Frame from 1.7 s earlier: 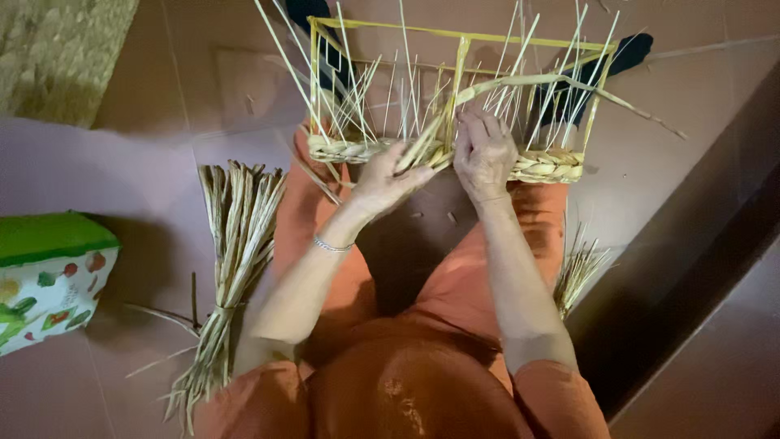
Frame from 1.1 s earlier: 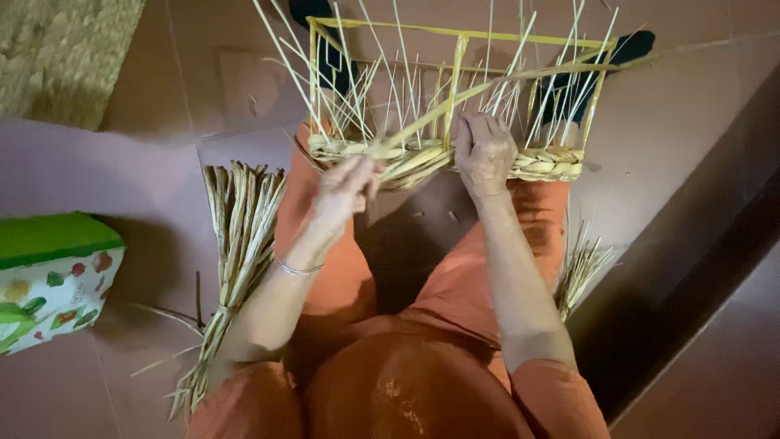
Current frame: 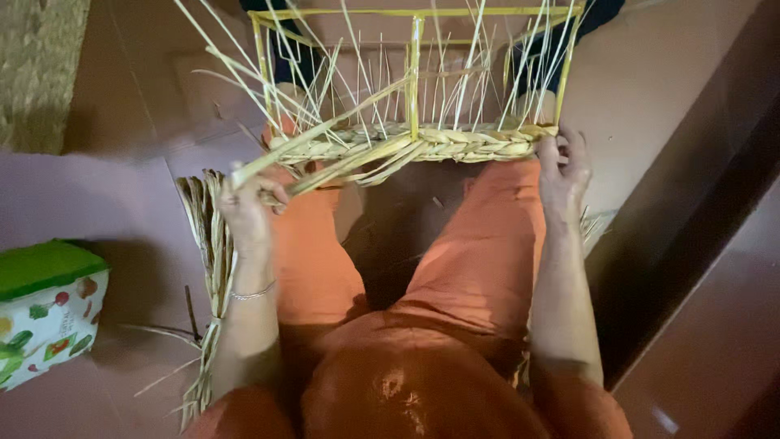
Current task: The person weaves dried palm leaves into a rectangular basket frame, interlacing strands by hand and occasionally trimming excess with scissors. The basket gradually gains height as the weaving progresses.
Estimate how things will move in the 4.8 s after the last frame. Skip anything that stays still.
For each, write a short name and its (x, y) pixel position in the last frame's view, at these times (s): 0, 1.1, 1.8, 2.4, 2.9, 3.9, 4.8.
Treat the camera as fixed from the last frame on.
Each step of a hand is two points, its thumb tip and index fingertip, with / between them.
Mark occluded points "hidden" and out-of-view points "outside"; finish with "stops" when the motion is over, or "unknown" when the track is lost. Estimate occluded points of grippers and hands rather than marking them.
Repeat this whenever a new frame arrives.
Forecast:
rectangular woven basket frame: (412, 91) (424, 121) (426, 143) (430, 138) (434, 129) (438, 134) (440, 132)
dried palm weaving strands: (311, 152) (349, 202) (360, 212) (376, 192) (350, 164) (358, 217) (343, 225)
left hand: (252, 169)/(271, 177) (285, 170)/(296, 184) (398, 247)/(382, 221) (385, 202)/(374, 192) (400, 267)/(402, 255) (431, 244)/(424, 208) (406, 216)/(406, 203)
right hand: (554, 140)/(559, 125) (557, 143)/(571, 127) (453, 201)/(431, 176) (427, 189)/(421, 172) (438, 170)/(439, 160) (423, 180)/(423, 177) (428, 168)/(431, 167)

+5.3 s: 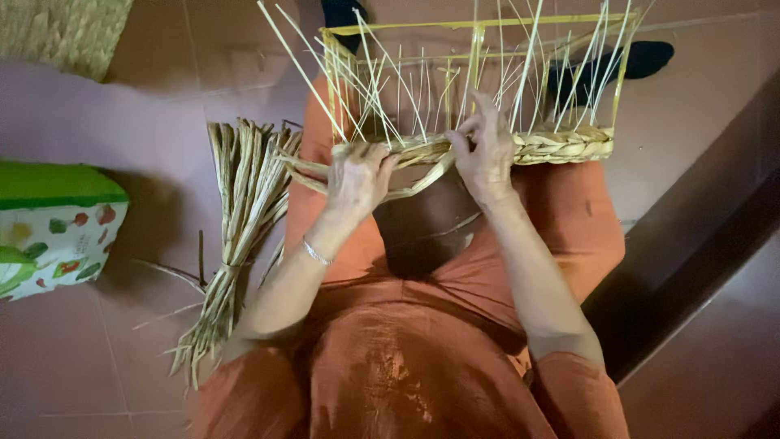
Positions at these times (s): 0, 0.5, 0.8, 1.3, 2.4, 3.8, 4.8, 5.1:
dried palm weaving strands: (396, 168) (378, 174) (396, 151) (378, 110) (387, 157) (357, 125) (378, 143) (377, 155)
left hand: (396, 155)/(387, 151) (406, 196)/(395, 191) (376, 142)/(375, 134) (422, 126)/(418, 109) (379, 162)/(375, 163) (401, 171)/(406, 157) (383, 154)/(377, 115) (367, 141)/(365, 136)
right hand: (451, 131)/(473, 95) (450, 139)/(444, 134) (443, 161)/(437, 142) (449, 137)/(446, 126) (445, 133)/(447, 130) (432, 139)/(432, 130) (426, 140)/(422, 134) (415, 130)/(416, 131)

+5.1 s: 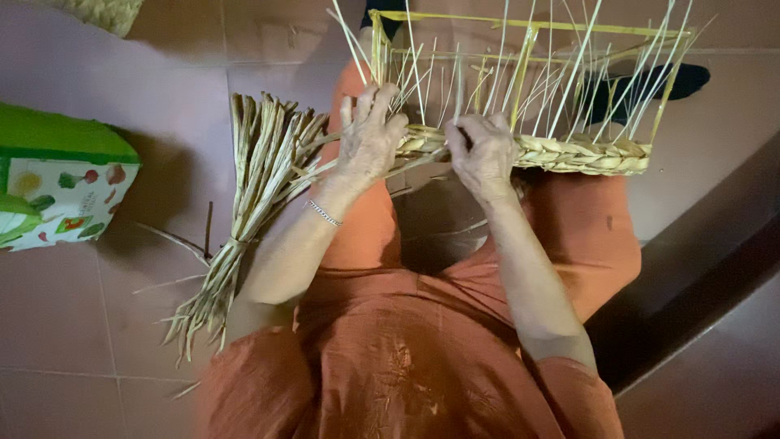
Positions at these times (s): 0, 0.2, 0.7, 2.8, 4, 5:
rectangular woven basket frame: (522, 98) (521, 93) (504, 79) (500, 72) (504, 87) (507, 86)
dried palm weaving strands: (408, 149) (414, 146) (389, 137) (383, 142) (349, 139) (348, 132)
left hand: (399, 133)/(398, 129) (397, 138)/(401, 133) (352, 124)/(347, 121) unknown
right hand: (450, 128)/(451, 130) (456, 124)/(458, 120) (468, 114)/(468, 107) (459, 124)/(462, 114) (444, 123)/(464, 89) (437, 129)/(433, 123)

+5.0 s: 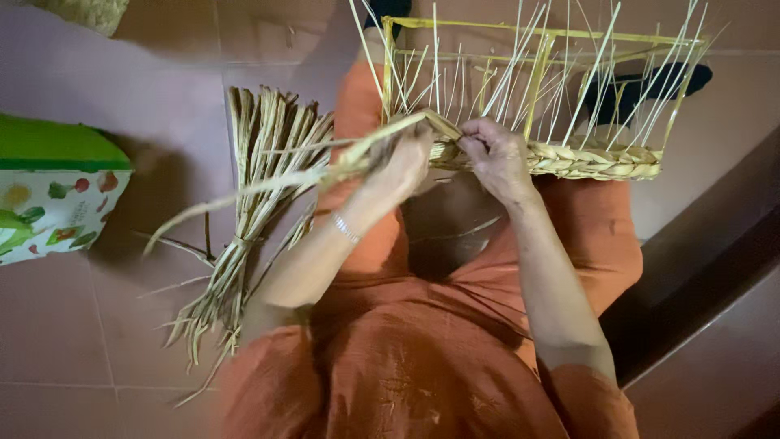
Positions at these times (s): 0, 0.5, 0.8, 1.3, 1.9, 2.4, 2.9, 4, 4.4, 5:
dried palm weaving strands: (372, 144) (392, 137) (384, 129) (396, 167) (383, 169) (375, 154) (354, 109) (380, 154) (382, 155) (359, 154)
left hand: (425, 144)/(429, 126) (408, 135)/(434, 139) (414, 157)/(416, 123) (378, 172)/(384, 166) (380, 197)/(370, 178) (386, 153)/(394, 125) (411, 133)/(404, 129) (383, 149)/(375, 148) (386, 154)/(372, 145) (374, 165)/(381, 153)
right hand: (462, 140)/(458, 135) (456, 139)/(454, 132) (454, 144)/(446, 137) (449, 127)/(454, 131) (436, 127)/(430, 121) (438, 162)/(434, 130) (448, 144)/(443, 135) (426, 133)/(434, 137) (426, 129)/(441, 118) (424, 163)/(410, 139)

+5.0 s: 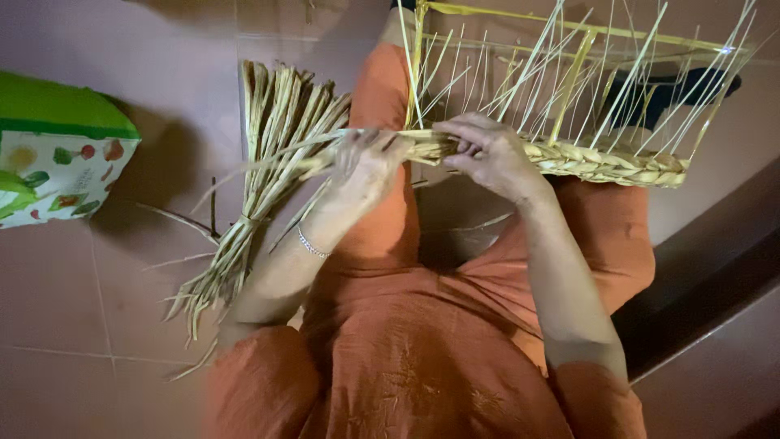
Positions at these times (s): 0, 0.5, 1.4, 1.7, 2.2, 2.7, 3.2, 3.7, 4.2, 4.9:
rectangular woven basket frame: (568, 102) (567, 97) (567, 97) (565, 98) (563, 99) (552, 116) (541, 115) (560, 100) (557, 92) (564, 84)
dried palm weaving strands: (384, 144) (423, 98) (397, 157) (396, 158) (395, 169) (383, 185) (384, 181) (380, 172) (370, 145) (393, 130)
left hand: (397, 156)/(405, 144) (427, 135)/(425, 124) (416, 128)/(405, 98) (411, 131)/(394, 129) (409, 129)/(393, 132) (405, 138)/(393, 145) (402, 135)/(389, 136) (392, 140)/(384, 127) (368, 165)/(381, 144) (402, 112)/(411, 85)
right hand: (449, 158)/(438, 133) (447, 130)/(456, 136) (436, 138)/(434, 132) (434, 121)/(436, 122) (434, 125)/(447, 107) (469, 203)/(488, 181) (480, 196)/(502, 163) (424, 147)/(409, 121) (429, 139)/(412, 108) (425, 105)/(430, 86)

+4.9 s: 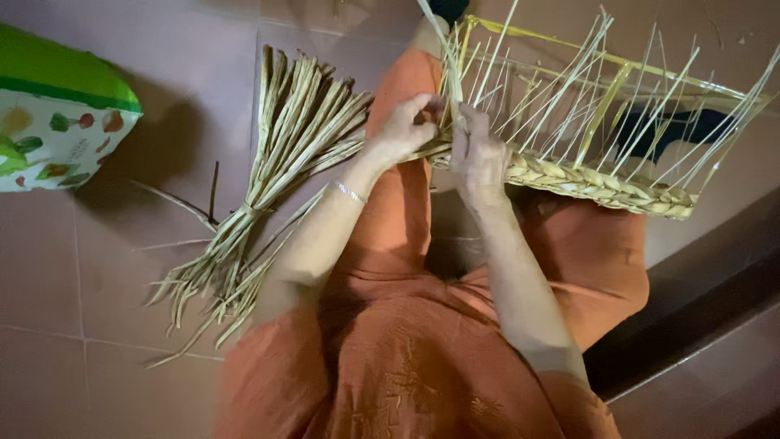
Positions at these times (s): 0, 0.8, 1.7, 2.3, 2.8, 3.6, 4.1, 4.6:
rectangular woven basket frame: (591, 124) (591, 125) (593, 133) (582, 123) (583, 125) (579, 131) (615, 87) (614, 91)
dried palm weaving strands: (420, 144) (394, 148) (377, 146) (364, 154) (380, 150) (381, 119) (469, 24) (519, 95)
left hand: (429, 128)/(441, 102) (369, 105)/(375, 106) (303, 112)/(341, 138) (393, 181)/(405, 150) (416, 173)/(404, 152) (407, 135)/(409, 108) (415, 137)/(406, 114) (484, 133)/(482, 92)
right hand: (458, 125)/(465, 109) (451, 135)/(457, 114) (446, 143)/(450, 123) (439, 153)/(451, 116) (440, 153)/(450, 117) (428, 146)/(436, 134) (590, 73)/(605, 44) (672, 190)/(695, 170)

